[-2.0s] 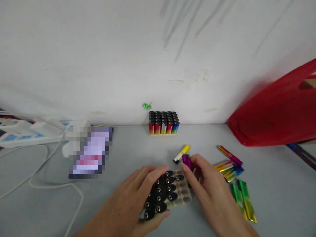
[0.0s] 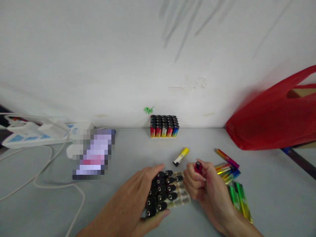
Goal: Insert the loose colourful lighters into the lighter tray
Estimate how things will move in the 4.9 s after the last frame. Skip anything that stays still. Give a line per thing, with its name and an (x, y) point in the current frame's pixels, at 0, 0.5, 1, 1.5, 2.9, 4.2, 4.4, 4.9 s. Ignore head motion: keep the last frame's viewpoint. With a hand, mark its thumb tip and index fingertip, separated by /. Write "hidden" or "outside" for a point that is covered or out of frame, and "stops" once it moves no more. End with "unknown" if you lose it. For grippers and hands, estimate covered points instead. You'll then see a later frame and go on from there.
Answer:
magenta and gold lighter: (198, 170) (197, 168) (189, 169) (177, 172) hidden hidden hidden hidden
magenta and gold lighter: (223, 168) (223, 168) (223, 168) (223, 168) (192, 157) (192, 180) (180, 200) (175, 207)
right hand: (194, 159)/(203, 182) (195, 157)/(198, 180) (188, 160)/(180, 159) (180, 171)/(172, 165) (190, 152)/(190, 165) (188, 168)/(184, 177) (176, 201)/(179, 196) (171, 219)/(170, 207)

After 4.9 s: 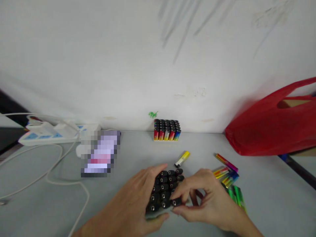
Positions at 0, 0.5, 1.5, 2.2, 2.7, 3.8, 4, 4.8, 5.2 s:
gold and silver lighter: (226, 177) (214, 170) (191, 155) (199, 164) (204, 166) (195, 172) (183, 183) hidden hidden
gold and silver lighter: (182, 159) (182, 159) (182, 159) (182, 159) (182, 159) (182, 159) (182, 159) (182, 159) (184, 165)
left hand: (160, 211)/(168, 171) (161, 205)/(163, 161) (163, 203)/(165, 162) stops
right hand: (173, 215)/(171, 204) (199, 162)/(193, 162) (194, 157)/(185, 152) (197, 153)/(200, 177) (201, 156)/(207, 180) (197, 159)/(185, 169) (182, 183)/(175, 178) (189, 163)/(180, 158) (183, 167)/(181, 164)

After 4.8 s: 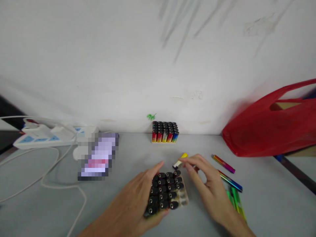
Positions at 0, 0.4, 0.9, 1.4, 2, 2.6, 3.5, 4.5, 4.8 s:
gold and silver lighter: (180, 161) (183, 168) (195, 161) (205, 167) (204, 165) (195, 196) (182, 198) hidden hidden
green and gold lighter: (238, 202) (238, 202) (238, 202) (238, 202) (238, 202) (238, 202) (238, 202) (222, 183) (212, 175)
right hand: (188, 166)/(179, 160) (182, 170)/(179, 167) (190, 162)/(188, 170) (202, 160)/(209, 181) (203, 157)/(209, 180) (197, 186)/(195, 190) (183, 203)/(178, 197) (218, 188)/(222, 191) (204, 166)/(201, 167)

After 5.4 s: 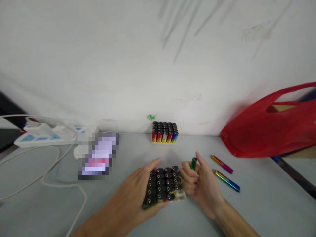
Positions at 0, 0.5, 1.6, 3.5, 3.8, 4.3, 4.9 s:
green and gold lighter: (193, 165) (196, 165) (198, 164) (194, 207) (188, 203) (185, 198) hidden
green and gold lighter: (224, 218) (224, 218) (224, 218) (224, 218) (221, 214) (218, 210) (215, 206)
right hand: (195, 152)/(198, 177) (196, 154)/(199, 177) (194, 158)/(201, 177) (197, 202)/(192, 199) (188, 211)/(180, 199) (184, 203)/(180, 196) (211, 207)/(215, 211)

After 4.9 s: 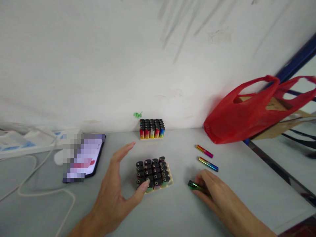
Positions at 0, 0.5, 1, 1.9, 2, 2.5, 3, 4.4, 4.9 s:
green and gold lighter: (197, 187) (175, 148) (183, 153) (183, 152) (183, 152) (181, 150) (174, 158) (169, 157) (167, 158)
left hand: (143, 174)/(134, 146) (151, 193)/(141, 154) (146, 193)/(140, 155) (146, 193)/(142, 155) (147, 193)/(142, 155) (147, 194)/(143, 155) stops
right hand: (196, 189)/(199, 192) (172, 138)/(175, 155) (181, 145)/(186, 163) (181, 146)/(187, 161) (181, 144)/(187, 161) (181, 142)/(184, 160) (174, 145)/(168, 154) (171, 149)/(166, 152) (170, 148)/(166, 152)

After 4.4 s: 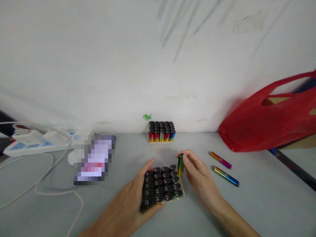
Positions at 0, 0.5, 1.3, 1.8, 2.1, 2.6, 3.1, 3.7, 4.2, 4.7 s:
green and gold lighter: (180, 165) (179, 167) (179, 169) (180, 173) stops
blue rainbow lighter: (226, 176) (226, 176) (226, 176) (226, 176) (225, 177) (215, 184) (196, 152) (200, 157) (195, 160) (200, 161)
right hand: (183, 156)/(177, 158) (182, 155)/(177, 159) (180, 168)/(177, 168) (205, 161)/(202, 161) (222, 175)/(220, 172) (208, 174)/(204, 172) (195, 138)/(191, 149) (196, 148)/(199, 167) (194, 147)/(194, 169) (196, 153)/(204, 172)

